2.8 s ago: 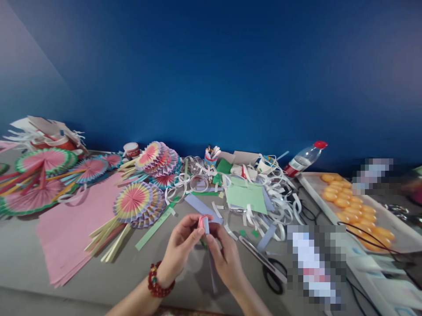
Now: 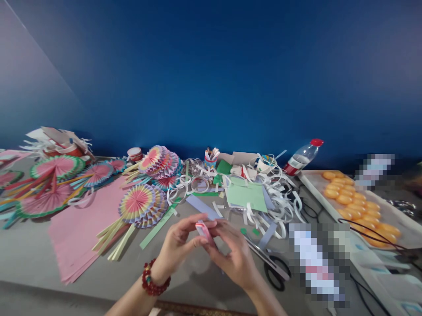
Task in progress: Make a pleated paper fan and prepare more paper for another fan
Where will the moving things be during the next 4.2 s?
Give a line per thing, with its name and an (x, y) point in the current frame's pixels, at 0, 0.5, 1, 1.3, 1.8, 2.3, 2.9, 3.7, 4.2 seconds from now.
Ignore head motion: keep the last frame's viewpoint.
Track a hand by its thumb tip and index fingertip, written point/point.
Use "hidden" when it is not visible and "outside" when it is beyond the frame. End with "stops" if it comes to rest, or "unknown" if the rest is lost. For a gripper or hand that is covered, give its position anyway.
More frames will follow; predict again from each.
pink and green pleated paper fan: (204, 233) (203, 230) (203, 230) (204, 228) (204, 230) (194, 214) (194, 221) (202, 209) (208, 200)
left hand: (205, 241)/(206, 215) (203, 231)/(206, 218) (199, 223)/(203, 221) (200, 223)/(205, 213) (197, 218)/(201, 213) (191, 218)/(189, 201) (181, 214)/(177, 187) (182, 207)/(178, 204) (187, 206)/(187, 200)
right hand: (207, 244)/(206, 235) (207, 240)/(207, 239) (205, 242)/(206, 239) (207, 240)/(207, 239) (203, 246)/(204, 227) (215, 236)/(207, 221) (221, 248)/(208, 227) (222, 234)/(214, 230) (231, 217)/(221, 227)

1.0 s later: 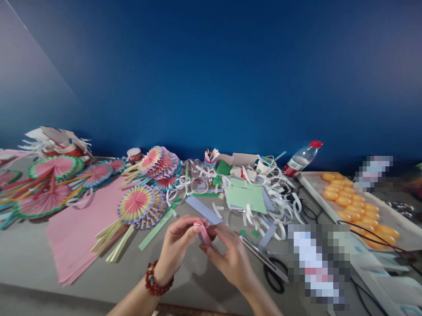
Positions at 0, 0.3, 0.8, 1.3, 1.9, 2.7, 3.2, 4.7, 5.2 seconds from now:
pink and green pleated paper fan: (202, 232) (203, 230) (204, 232) (194, 216) (194, 223) (202, 210) (208, 202) (205, 201) (208, 202)
left hand: (198, 225)/(202, 223) (199, 225)/(205, 215) (197, 220)/(201, 214) (190, 219)/(189, 202) (180, 216)/(177, 188) (181, 208)/(178, 205) (186, 207)/(186, 201) (193, 204)/(183, 180) (196, 206)/(182, 183)
right hand: (205, 243)/(205, 241) (206, 242)/(207, 241) (203, 247)/(204, 229) (215, 238)/(207, 222) (221, 250)/(208, 229) (222, 235)/(214, 231) (231, 219)/(221, 228) (213, 226)/(213, 225) (207, 227)/(207, 225)

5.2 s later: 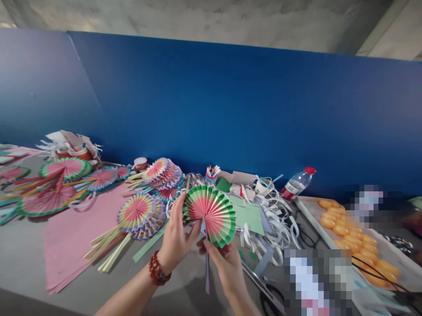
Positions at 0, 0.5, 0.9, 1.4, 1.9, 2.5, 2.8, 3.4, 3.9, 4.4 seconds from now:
pink and green pleated paper fan: (209, 215) (215, 213) (209, 216) (211, 218) (213, 217) (209, 215) (212, 218) (214, 220) (219, 218) (219, 216)
left hand: (197, 218)/(187, 194) (191, 235)/(185, 213) (202, 241)/(197, 227) (204, 241)/(199, 230) (210, 246)/(210, 238) (206, 248)/(203, 247) (206, 251)/(204, 252) (203, 253)/(201, 266) (203, 262)/(206, 268) (206, 265)/(209, 275)
right hand: (206, 240)/(206, 239) (215, 237)/(218, 229) (211, 239)/(212, 231) (208, 240)/(210, 234) (212, 236)/(214, 236) (215, 244)/(211, 247) (209, 250)/(209, 249) (206, 253)/(208, 260) (209, 250)/(207, 248) (211, 248)/(209, 257)

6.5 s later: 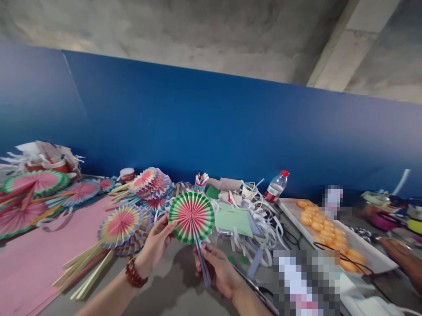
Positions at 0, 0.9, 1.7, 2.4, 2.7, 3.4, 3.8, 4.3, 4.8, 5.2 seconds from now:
pink and green pleated paper fan: (192, 218) (191, 216) (122, 218) (122, 223) (122, 223) (122, 224) (120, 220) (113, 190) (163, 150) (179, 159)
bunch of purple, yellow and pink paper fans: (124, 229) (124, 229) (124, 229) (124, 229) (124, 229) (137, 233) (140, 227) (139, 186) (179, 148) (194, 152)
left hand: (177, 222)/(177, 217) (172, 218)/(171, 219) (107, 210)/(106, 213) (113, 261)/(102, 235) (102, 259)/(102, 232) (104, 255)/(95, 250) (101, 249)/(96, 250) (115, 219)/(109, 221) (169, 170)/(167, 167) (187, 174)/(185, 172)
right hand: (204, 246)/(198, 251) (206, 248)/(201, 245) (201, 254)/(196, 255) (196, 260)/(192, 263) (195, 262)/(192, 265) (194, 263)/(192, 268) (194, 265)/(192, 269) (194, 265)/(191, 271) (195, 263)/(193, 271) (194, 264)/(194, 274)

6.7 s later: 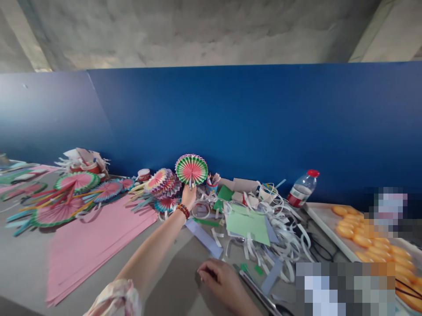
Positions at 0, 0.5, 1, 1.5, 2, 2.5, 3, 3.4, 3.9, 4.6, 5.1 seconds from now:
left hand: (195, 185)/(192, 184) (194, 186)/(191, 184) (192, 188)/(190, 185) (191, 192)/(189, 186) (192, 196)/(190, 184) (192, 196)/(191, 186) (193, 196)/(192, 187) (194, 196)/(193, 188) (175, 185)/(180, 183) (172, 220)/(179, 218) (189, 235)/(197, 220)
right hand: (203, 273)/(200, 280) (214, 195)/(215, 188) (198, 177)/(200, 174) (197, 180)/(199, 178) (197, 182)/(199, 179) (195, 183)/(197, 180) (196, 184)/(198, 181) (201, 186)/(202, 184) (206, 220)/(206, 224) (207, 274)/(205, 281) (206, 275)/(203, 280)

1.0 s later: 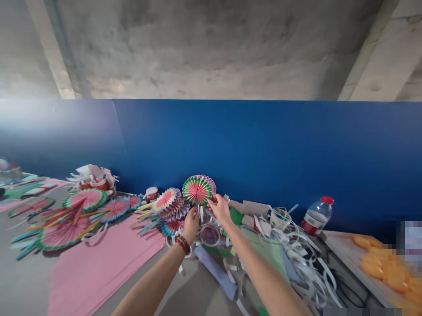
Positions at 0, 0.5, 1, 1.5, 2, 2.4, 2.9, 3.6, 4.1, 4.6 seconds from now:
left hand: (202, 210)/(199, 207) (200, 215)/(197, 208) (201, 220)/(199, 206) (201, 219)/(200, 208) (202, 219)/(200, 209) (204, 219)/(202, 210) (187, 209)/(191, 207) (181, 247)/(188, 245) (201, 268)/(210, 250) (131, 262)/(131, 247)
right hand: (208, 199)/(209, 196) (207, 203)/(208, 199) (206, 204)/(208, 200) (204, 205)/(206, 201) (205, 206)/(207, 203) (211, 209)/(212, 206) (219, 252)/(219, 255) outside outside outside

